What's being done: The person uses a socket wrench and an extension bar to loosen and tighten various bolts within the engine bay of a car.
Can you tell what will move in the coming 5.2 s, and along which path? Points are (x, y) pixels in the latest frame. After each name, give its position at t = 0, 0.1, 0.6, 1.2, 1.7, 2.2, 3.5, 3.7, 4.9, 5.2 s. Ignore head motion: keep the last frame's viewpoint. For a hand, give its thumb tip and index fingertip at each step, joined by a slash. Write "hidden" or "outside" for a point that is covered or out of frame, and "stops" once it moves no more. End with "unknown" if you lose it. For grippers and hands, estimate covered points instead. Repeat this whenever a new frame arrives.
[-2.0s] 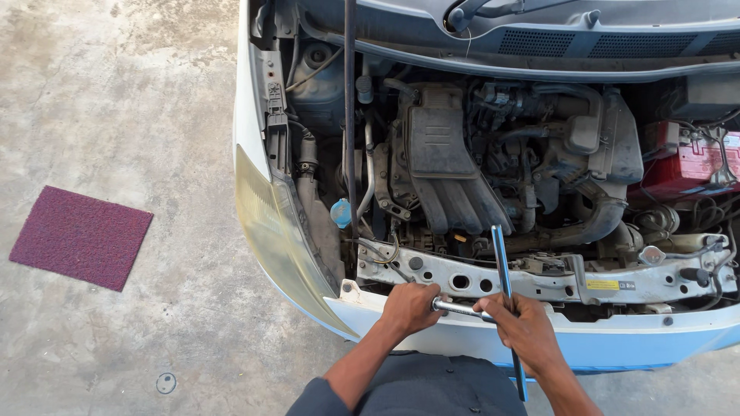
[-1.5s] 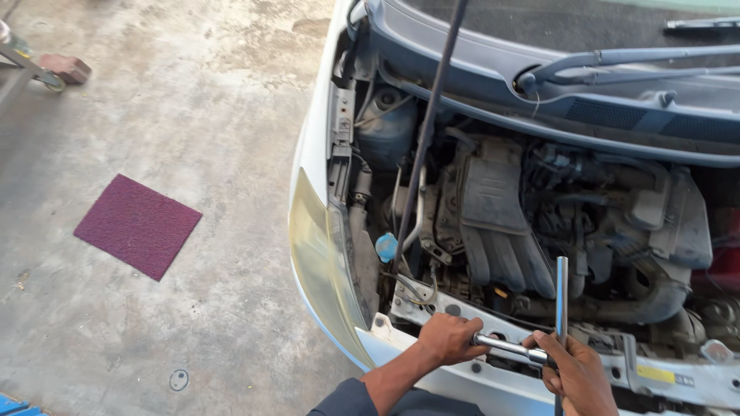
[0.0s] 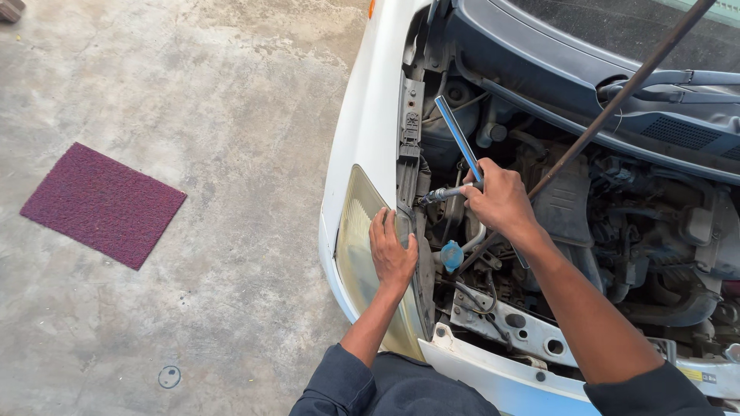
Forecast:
chrome T-handle socket wrench with extension: (472, 185) (468, 184) (465, 178) (464, 178) (445, 181) (423, 184) (435, 185) (438, 192) (434, 182) (434, 176)
left hand: (411, 237)/(391, 211) (412, 237)/(392, 211) (412, 237)/(393, 211) (412, 238)/(393, 213) (413, 237)/(397, 210) (435, 202)/(431, 195) (446, 195)/(445, 194) (438, 199)/(440, 195) (442, 195)/(444, 196) (440, 192)/(444, 189)
right hand: (463, 186)/(470, 183) (460, 186)/(467, 183) (458, 179)/(464, 175) (452, 181)/(462, 177) (437, 190)/(446, 181) (421, 192)/(412, 174) (434, 176)/(450, 168) (441, 191)/(441, 136) (442, 189)/(419, 180) (420, 169)/(451, 158)

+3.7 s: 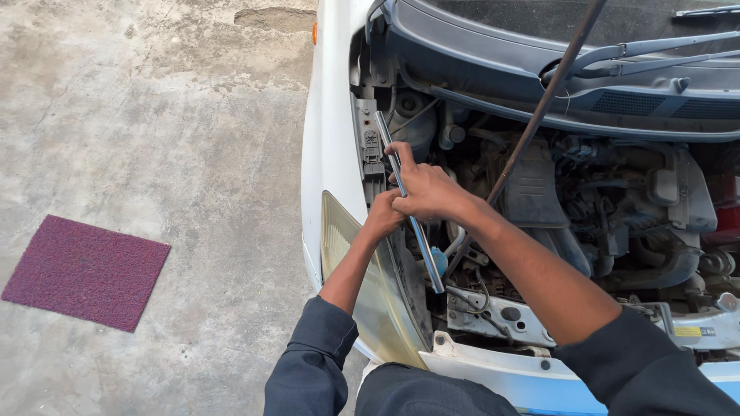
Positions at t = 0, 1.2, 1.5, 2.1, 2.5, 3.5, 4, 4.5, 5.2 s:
chrome T-handle socket wrench with extension: (407, 201) (402, 191) (401, 186) (396, 203) (385, 211) (410, 292) (414, 292) (437, 323) (507, 388)
left hand: (409, 206)/(411, 201) (414, 200)/(415, 200) (411, 198)/(415, 193) (410, 207)/(408, 204) (386, 216)/(389, 193) (338, 299)/(355, 306) (346, 302)/(356, 308) (350, 288)/(368, 315) (385, 211)/(383, 213)
right hand: (408, 202)/(398, 148) (408, 201)/(385, 195) (383, 186)/(412, 169) (400, 212)/(386, 163) (377, 222)/(363, 195) (444, 299)/(455, 294) (447, 302)/(446, 288) (422, 331)/(446, 334) (503, 392)/(511, 405)

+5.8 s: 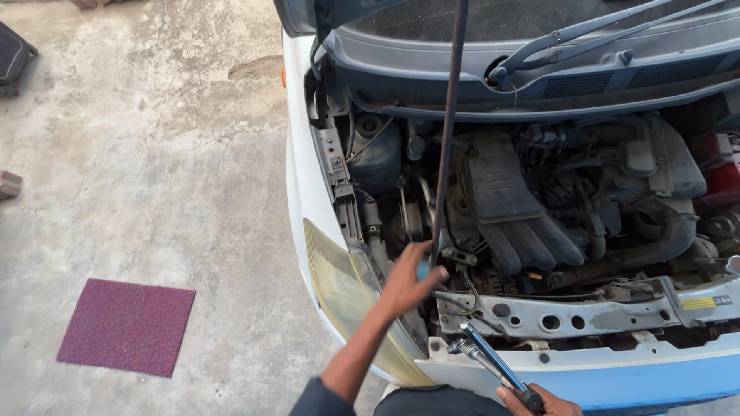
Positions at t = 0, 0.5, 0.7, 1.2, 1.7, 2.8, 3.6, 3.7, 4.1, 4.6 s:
chrome T-handle socket wrench with extension: (516, 381) (489, 335) (515, 323) (473, 330) (438, 225) (365, 121) (372, 126) (368, 133) (357, 141) (304, 195)
left hand: (439, 270)/(429, 244) (460, 337)/(437, 341) (448, 336)/(434, 331) (410, 339)/(396, 343) (371, 233)/(375, 217) (341, 154)/(352, 144) (345, 155)/(360, 148) (343, 155)/(359, 146) (341, 156)/(355, 147) (278, 119)/(298, 136)

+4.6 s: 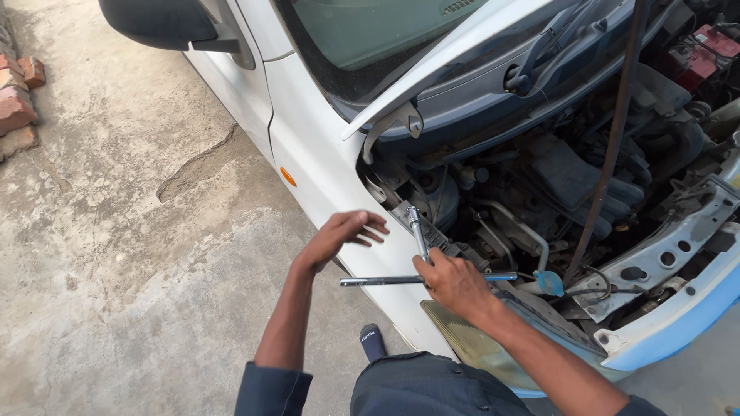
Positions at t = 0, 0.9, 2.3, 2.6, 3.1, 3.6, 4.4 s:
chrome T-handle socket wrench with extension: (429, 273) (443, 286) (473, 267) (445, 264) (436, 225) (436, 206) (611, 240)
left hand: (369, 219)/(382, 223) (439, 297)/(412, 322) (466, 290)/(456, 305) (407, 259)/(402, 266) (429, 230)/(412, 208) (439, 199)/(431, 208) (504, 262)/(515, 234)
right hand: (430, 275)/(421, 258) (441, 283)/(433, 270) (465, 264)/(453, 258) (438, 268)/(432, 254) (417, 231)/(425, 219) (412, 201)/(437, 219) (579, 229)/(590, 241)

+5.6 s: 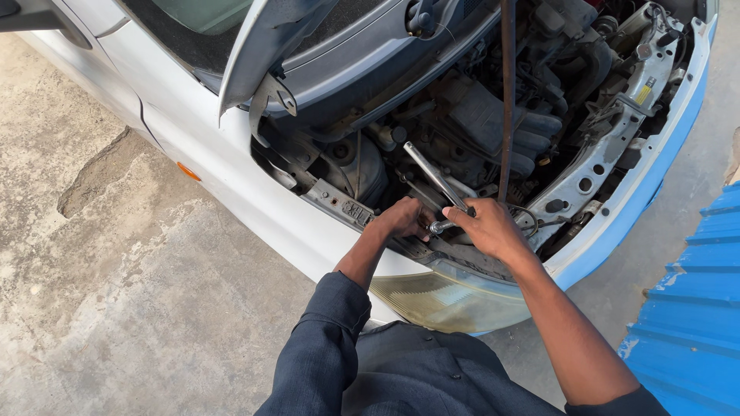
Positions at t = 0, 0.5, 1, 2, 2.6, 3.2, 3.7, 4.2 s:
chrome T-handle socket wrench with extension: (462, 211) (457, 216) (464, 219) (457, 212) (443, 229) (429, 229) (423, 234) (434, 213)
left hand: (425, 241)/(435, 228) (429, 239)/(436, 225) (432, 241)/(433, 225) (426, 236)/(430, 217) (441, 277)/(436, 296) (350, 190)/(357, 194) (447, 200)/(444, 194) (447, 217)/(438, 216)
right hand: (446, 211)/(460, 228) (447, 216)/(457, 226) (452, 225)/(463, 226) (441, 208)/(445, 217) (463, 195)/(457, 163) (458, 253)/(471, 249) (456, 261)/(462, 244) (445, 217)/(448, 203)

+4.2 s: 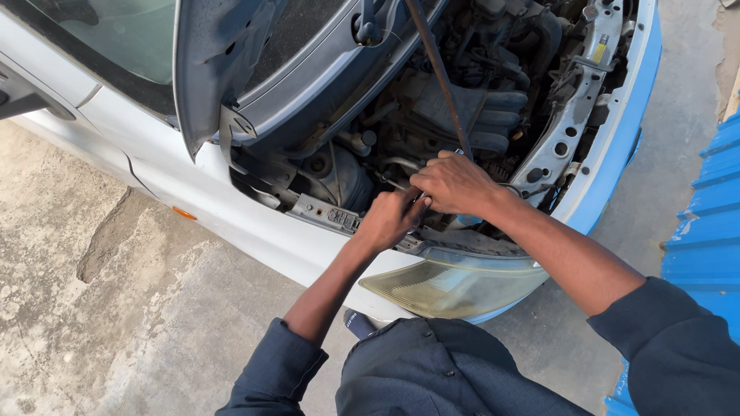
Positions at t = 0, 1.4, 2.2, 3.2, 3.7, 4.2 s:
chrome T-handle socket wrench with extension: (414, 201) (384, 277) (350, 219) (341, 216) (337, 208) (423, 251)
left hand: (425, 202)/(418, 203) (399, 273)/(378, 273) (355, 237)/(336, 214) (342, 184)/(336, 185) (344, 169)/(335, 166) (452, 274)/(457, 259)
right hand: (427, 203)/(426, 190) (397, 303)/(406, 315) (329, 233)/(327, 248) (365, 231)/(376, 206) (383, 231)/(391, 220) (459, 270)/(471, 206)

